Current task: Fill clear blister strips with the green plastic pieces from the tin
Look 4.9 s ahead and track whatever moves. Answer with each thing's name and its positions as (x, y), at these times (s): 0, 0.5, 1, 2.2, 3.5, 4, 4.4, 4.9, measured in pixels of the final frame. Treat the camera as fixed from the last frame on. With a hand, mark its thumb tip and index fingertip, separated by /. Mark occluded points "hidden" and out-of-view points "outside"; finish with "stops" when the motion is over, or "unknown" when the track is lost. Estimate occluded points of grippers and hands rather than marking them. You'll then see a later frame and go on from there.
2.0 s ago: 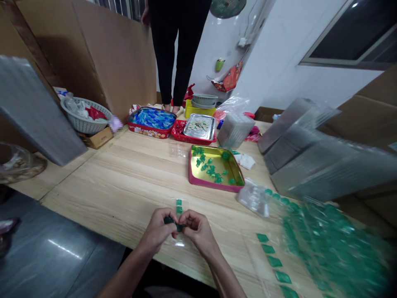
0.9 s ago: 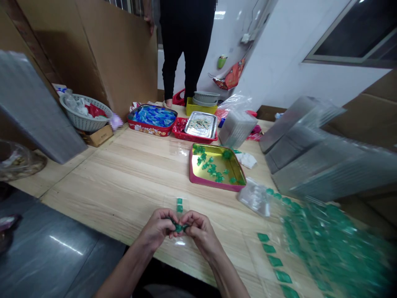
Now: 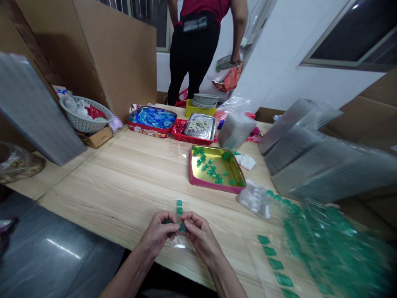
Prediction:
handful of green plastic pieces: (167, 221) (170, 226) hidden (173, 223) (175, 226) (168, 234) (168, 235) hidden
green plastic piece: (182, 227) (183, 233) (179, 217) stops
green plastic piece: hidden hidden hidden hidden (184, 220) (182, 224) (180, 227) (183, 216)
left hand: (181, 226)/(176, 225) (181, 231)/(180, 227) (177, 216)/(179, 216) (177, 227)/(178, 221) (175, 231)/(172, 224) (173, 225)/(178, 221) (180, 227)/(174, 227) (182, 216)/(179, 214)
right hand: (184, 223)/(183, 219) (184, 228)/(186, 225) (184, 214)/(180, 214) (184, 227)/(180, 226) (184, 225)/(187, 217) (183, 228)/(183, 220) (184, 228)/(183, 222) (185, 217)/(188, 215)

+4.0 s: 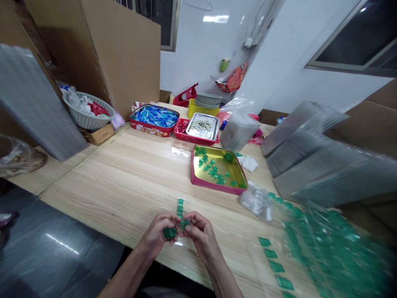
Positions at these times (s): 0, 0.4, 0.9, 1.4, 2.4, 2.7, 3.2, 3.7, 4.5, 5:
handful of green plastic pieces: (169, 233) (169, 234) hidden hidden (176, 224) (176, 225) (178, 225) (177, 229) (175, 235) hidden
left hand: (174, 224)/(180, 221) (181, 226)/(176, 227) (183, 215)/(181, 213) (174, 223)/(180, 225) (184, 228)/(178, 223) (176, 231)/(182, 223) (180, 228)/(180, 222) (181, 237)/(183, 229) (174, 235)/(181, 229) (182, 226)/(177, 226)
right hand: (185, 227)/(185, 219) (186, 227)/(184, 221) (187, 217)/(189, 215) (187, 225)/(182, 227) (183, 230)/(180, 227) (185, 233)/(177, 227) (181, 230)/(181, 223) (182, 235)/(182, 224) (185, 234)/(181, 219) (183, 228)/(183, 219)

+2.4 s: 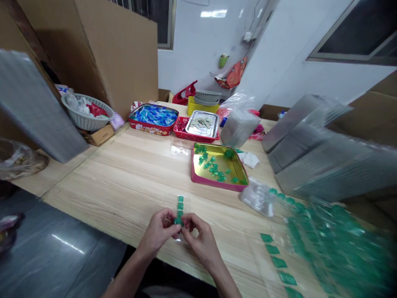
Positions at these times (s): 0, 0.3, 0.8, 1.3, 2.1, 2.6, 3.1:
handful of green plastic pieces: (176, 222) (176, 223) (178, 222) (178, 227) (176, 233) hidden hidden
left hand: (184, 226)/(178, 221) (176, 229)/(182, 221) (180, 226)/(180, 220) (181, 235)/(183, 227) (174, 233)/(181, 227) (182, 224)/(177, 224) (181, 224)/(178, 220)
right hand: (183, 228)/(180, 225) (185, 230)/(178, 224) (181, 227)/(181, 221) (182, 233)/(182, 222) (185, 232)/(181, 216) stops

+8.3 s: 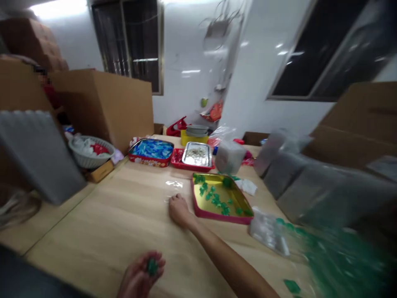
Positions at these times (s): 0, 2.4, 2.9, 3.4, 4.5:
clear blister strip: (175, 190) hidden hidden hidden (189, 269)
handful of green plastic pieces: (151, 267) hidden hidden hidden (197, 268)
right hand: (172, 208)/(170, 207) (253, 172)/(253, 172) unknown

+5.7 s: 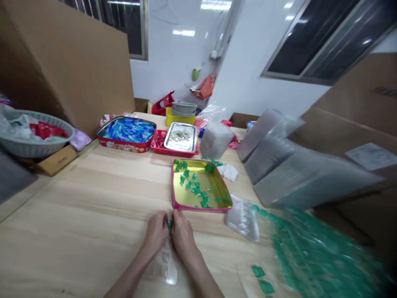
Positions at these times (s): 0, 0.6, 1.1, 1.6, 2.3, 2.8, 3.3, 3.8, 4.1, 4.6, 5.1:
handful of green plastic pieces: (170, 223) (162, 230) stops
green plastic piece: hidden (207, 192) (191, 208) (160, 242) (159, 241) (161, 242) (161, 240) (157, 241) stops
small bunch of green plastic pieces: hidden hidden hidden hidden hidden hidden hidden hidden (202, 199) (194, 210) (161, 266)
left hand: (164, 222)/(169, 223) (171, 220)/(172, 228) (164, 218)/(168, 226) (160, 218)/(164, 226) (161, 219)/(163, 226) (162, 221)/(164, 228) (164, 227)/(165, 227) (165, 238)/(167, 231) (166, 236)/(167, 229) (166, 222)/(173, 227) (163, 259)/(161, 257)
right hand: (176, 222)/(169, 217) (206, 195)/(201, 193) (194, 208)/(191, 206) (169, 242)/(163, 245) (166, 241)/(159, 245) (169, 242)/(162, 247) (167, 242)/(159, 246) (203, 205)/(199, 203) (203, 205)/(201, 200) (189, 210)/(189, 205) (167, 262)/(169, 250)

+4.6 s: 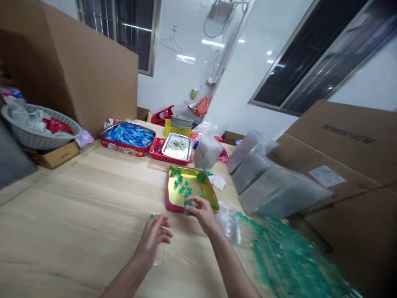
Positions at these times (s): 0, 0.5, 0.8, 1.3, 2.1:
small bunch of green plastic pieces: (188, 207) (157, 251) (156, 254) (156, 259) (153, 263)
left hand: (163, 214)/(168, 220) (160, 244)/(157, 244) (157, 254)/(154, 253) (156, 258)/(154, 253) (149, 265)/(148, 257)
right hand: (184, 206)/(184, 203) (163, 247)/(164, 239) (162, 253)/(160, 246) (160, 261)/(159, 253) (155, 267)/(158, 261)

